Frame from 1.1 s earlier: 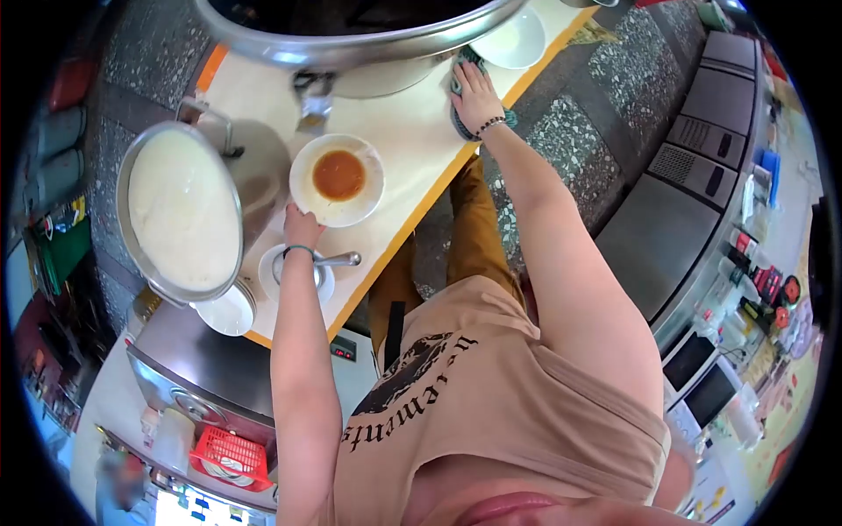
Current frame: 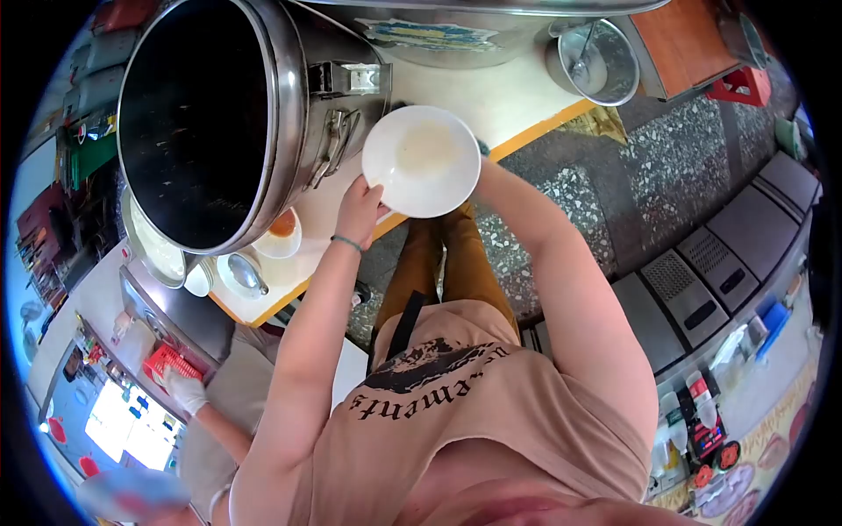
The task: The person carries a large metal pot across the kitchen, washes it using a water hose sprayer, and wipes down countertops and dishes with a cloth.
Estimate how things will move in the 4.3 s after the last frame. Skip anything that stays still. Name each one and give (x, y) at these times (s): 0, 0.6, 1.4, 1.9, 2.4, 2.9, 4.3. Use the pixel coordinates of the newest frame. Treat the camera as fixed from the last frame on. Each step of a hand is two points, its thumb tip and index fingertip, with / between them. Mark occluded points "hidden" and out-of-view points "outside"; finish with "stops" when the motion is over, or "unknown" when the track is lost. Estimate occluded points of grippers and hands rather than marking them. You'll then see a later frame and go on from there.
blue-gray cleaning cloth: (482, 147) (496, 108) (537, 71) (562, 50) (576, 44) (519, 101) (732, 159)
white bowl with pale residue: (421, 160) (402, 179) (404, 170) stops
small steel pot with white paste and spoon: (595, 60) (595, 60) (587, 61) (551, 125) (501, 183) (468, 219) (563, 57)
left hand: (382, 186)/(388, 176) (372, 204)/(376, 193) (581, 78)/(570, 69) (561, 147)/(544, 128) (506, 210)/(494, 190) (463, 253)/(454, 231) (589, 89)/(574, 88)
right hand: (419, 148)/(408, 125) (484, 103)/(505, 77) unknown

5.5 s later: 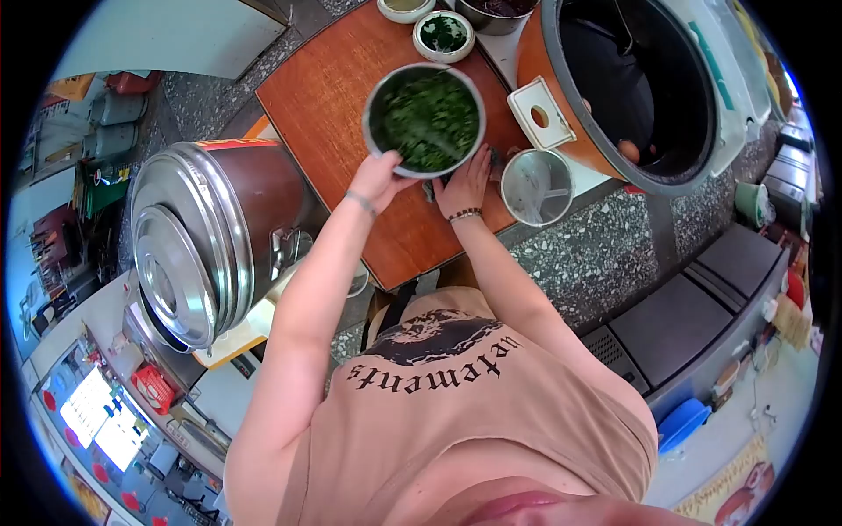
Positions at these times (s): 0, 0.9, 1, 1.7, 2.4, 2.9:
blue-gray cleaning cloth: (445, 181) (265, 101) (256, 98) (326, 107) (466, 152) (451, 229)
steel bowl of chopped greens: (424, 120) (362, 239) (362, 238) (359, 240) (357, 218) (442, 145)
left hand: (401, 160)/(408, 142) (344, 274)/(346, 262) (345, 274)/(346, 262) (344, 274)/(347, 262) (343, 258)/(348, 242) (425, 174)/(428, 158)
right hand: (439, 176)/(474, 148) (266, 105)/(256, 94) (258, 94)/(249, 86) (330, 129)/(326, 102) (445, 169)/(478, 152) (452, 253)/(451, 229)

